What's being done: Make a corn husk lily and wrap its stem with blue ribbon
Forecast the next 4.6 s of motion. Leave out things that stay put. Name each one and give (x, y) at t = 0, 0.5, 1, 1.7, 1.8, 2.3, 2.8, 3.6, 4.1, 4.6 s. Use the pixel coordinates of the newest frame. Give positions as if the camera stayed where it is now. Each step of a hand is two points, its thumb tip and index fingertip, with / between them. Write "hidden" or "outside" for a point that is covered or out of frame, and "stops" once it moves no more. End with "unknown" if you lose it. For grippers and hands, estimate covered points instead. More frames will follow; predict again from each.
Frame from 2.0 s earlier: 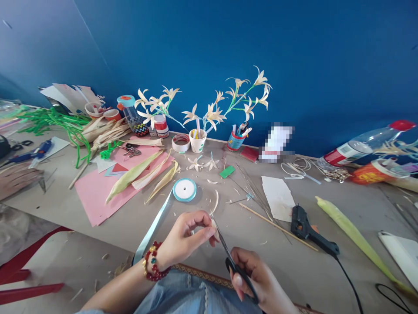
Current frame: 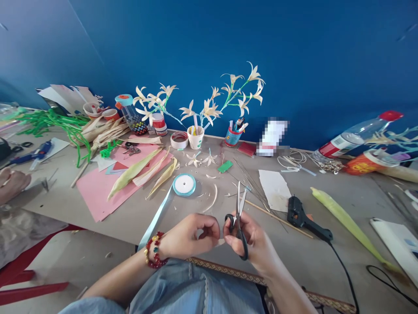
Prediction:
black-handled scissors: (238, 223) (250, 220) (227, 233) (225, 233) (225, 233) (226, 235) (227, 235) (228, 238) (228, 239) (235, 234)
small corn husk petal: (221, 242) (217, 221) (212, 212) (211, 210) (211, 210) (211, 211) (213, 214) (213, 215) stops
left hand: (216, 241)/(216, 246) (218, 222)/(217, 228) (216, 214)/(211, 224) (216, 213)/(209, 221) (216, 213)/(210, 221) (216, 215)/(210, 222) (216, 217)/(213, 225) (215, 219)/(210, 228) (216, 220)/(212, 229) (215, 219)/(213, 228)
right hand: (224, 237)/(230, 228) (224, 229)/(232, 224) (226, 254)/(234, 253) (226, 253)/(234, 254) (227, 252)/(234, 253) (227, 252)/(234, 255) (231, 256)/(235, 255) (229, 255)/(236, 256) (230, 255)/(238, 258) (230, 245)/(245, 251)

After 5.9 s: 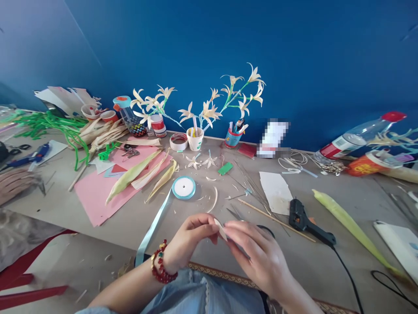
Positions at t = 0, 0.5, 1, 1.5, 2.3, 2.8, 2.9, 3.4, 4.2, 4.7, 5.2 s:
small corn husk petal: (221, 229) (226, 234) (226, 230) (235, 229) (229, 232) (225, 231) (241, 222) (222, 238) (222, 239) (219, 231) (219, 231)
left hand: (219, 226)/(218, 236) (221, 236)/(222, 236) (218, 233)/(222, 240) (211, 228)/(216, 229) (218, 236)/(223, 243) (215, 235)/(220, 242) (213, 234)/(218, 240) (211, 235)/(221, 232) (215, 226)/(218, 241) (214, 229)/(211, 239) (213, 233)/(215, 241)
right hand: (233, 240)/(222, 233) (233, 233)/(231, 239) (234, 235)/(231, 242) (245, 234)/(245, 240) (241, 233)/(239, 238) (238, 232)/(233, 234) (243, 229)/(240, 230) (230, 240)/(229, 250) (233, 242)/(229, 252) (229, 242)/(225, 232) (227, 235)/(227, 243)

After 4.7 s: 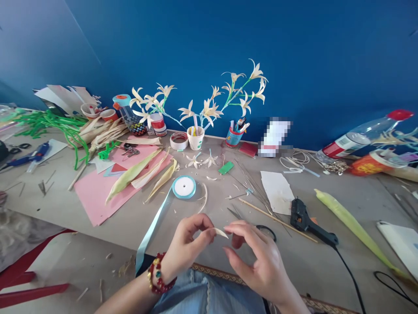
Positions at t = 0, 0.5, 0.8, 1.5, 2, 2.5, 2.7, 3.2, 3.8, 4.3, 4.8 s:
small corn husk petal: (220, 232) (220, 232) (219, 231) (222, 231) (213, 227) (223, 231) (244, 223) (219, 236) (220, 239) stops
left hand: (215, 229)/(212, 240) (214, 234)/(216, 242) (206, 231)/(209, 238) (215, 234)/(220, 241) (209, 232)/(213, 240) (212, 236)/(216, 246) (210, 236)/(216, 242) (208, 231)/(217, 236) (214, 232)/(210, 240) (217, 234)/(216, 242) (213, 232)/(216, 241)
right hand: (230, 242)/(226, 232) (228, 236)/(228, 244) (230, 236)/(228, 243) (230, 234)/(227, 242) (246, 231)/(244, 234) (234, 231)/(232, 237) (244, 230)/(242, 232) (229, 237)/(228, 249) (229, 237)/(228, 245) (226, 237)/(228, 249) (230, 236)/(232, 247)

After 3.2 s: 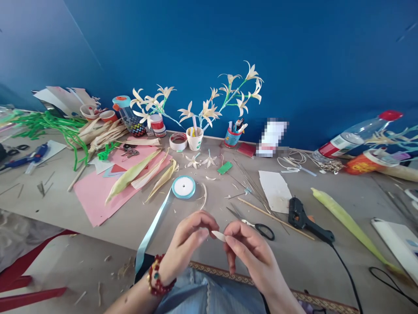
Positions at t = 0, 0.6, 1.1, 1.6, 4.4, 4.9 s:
small corn husk petal: (219, 235) (219, 237) (221, 240) (221, 237) (209, 181) (209, 181)
left hand: (208, 229)/(217, 234) (213, 230)/(210, 238) (216, 232)/(216, 240) (213, 230)/(215, 239) (204, 240)/(206, 247) (200, 234)/(200, 247)
right hand: (229, 235)/(228, 247) (228, 235)/(227, 242) (226, 235)/(228, 247) (229, 233)/(232, 244) (261, 271)/(252, 264) unknown

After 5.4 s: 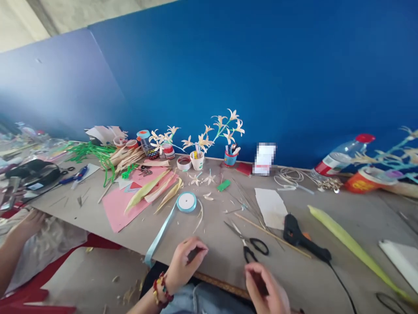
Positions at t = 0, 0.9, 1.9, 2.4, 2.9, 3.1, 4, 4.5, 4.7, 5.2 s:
narrow curved corn husk strip: (201, 216) (201, 216) (201, 216) (201, 216) (201, 216) (201, 216) (201, 216) (201, 216) (199, 212) (207, 240)
wide cream corn husk: (161, 188) (161, 188) (161, 188) (163, 183) (171, 201) (190, 210) (177, 212) (155, 186) (151, 194) (151, 194)
left hand: (204, 249)/(206, 255) (200, 277)/(199, 283) (147, 236)/(152, 240) (156, 192)/(157, 193) (162, 210)/(166, 211) (183, 230)/(187, 234) (182, 228)/(184, 223) (169, 202)/(167, 199) (196, 224)/(197, 223) (190, 242)/(189, 243)
right hand: (243, 271)/(242, 268) (203, 277)/(208, 287) (225, 260)/(229, 280) (211, 261)/(219, 276) (205, 241)/(205, 245) (188, 238)/(194, 230) (201, 251)/(200, 251) (204, 242)/(201, 244) (205, 242)/(202, 246) (212, 243)/(212, 222)

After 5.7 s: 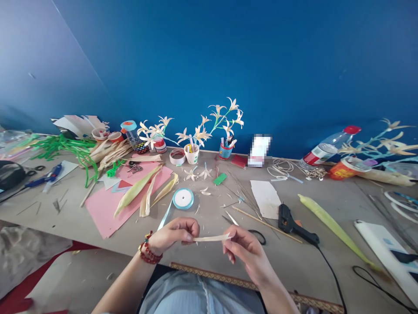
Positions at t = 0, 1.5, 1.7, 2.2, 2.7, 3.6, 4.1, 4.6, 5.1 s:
black-handled scissors: (248, 233) (248, 233) (246, 234) (245, 243) (228, 250) (231, 249) (233, 251) (234, 253) (236, 249)
narrow curved corn husk strip: (212, 238) (206, 221) (207, 218) (204, 216) (208, 216) (210, 216) (211, 217) (212, 216) (216, 215)
left hand: (192, 240)/(190, 241) (211, 225)/(211, 232) (211, 221)/(211, 228) (208, 217)/(210, 220) (213, 219)/(213, 224) (216, 218)/(215, 223) (217, 219)/(215, 226) (221, 220)/(217, 226) (222, 225)/(221, 234)
right hand: (226, 238)/(229, 245) (234, 242)/(233, 235) (252, 246)/(254, 237) (250, 249)/(247, 251) (234, 265)/(225, 259) (232, 261)/(232, 261) (234, 264)/(236, 265) (236, 266)/(239, 269) (240, 262)/(238, 265)

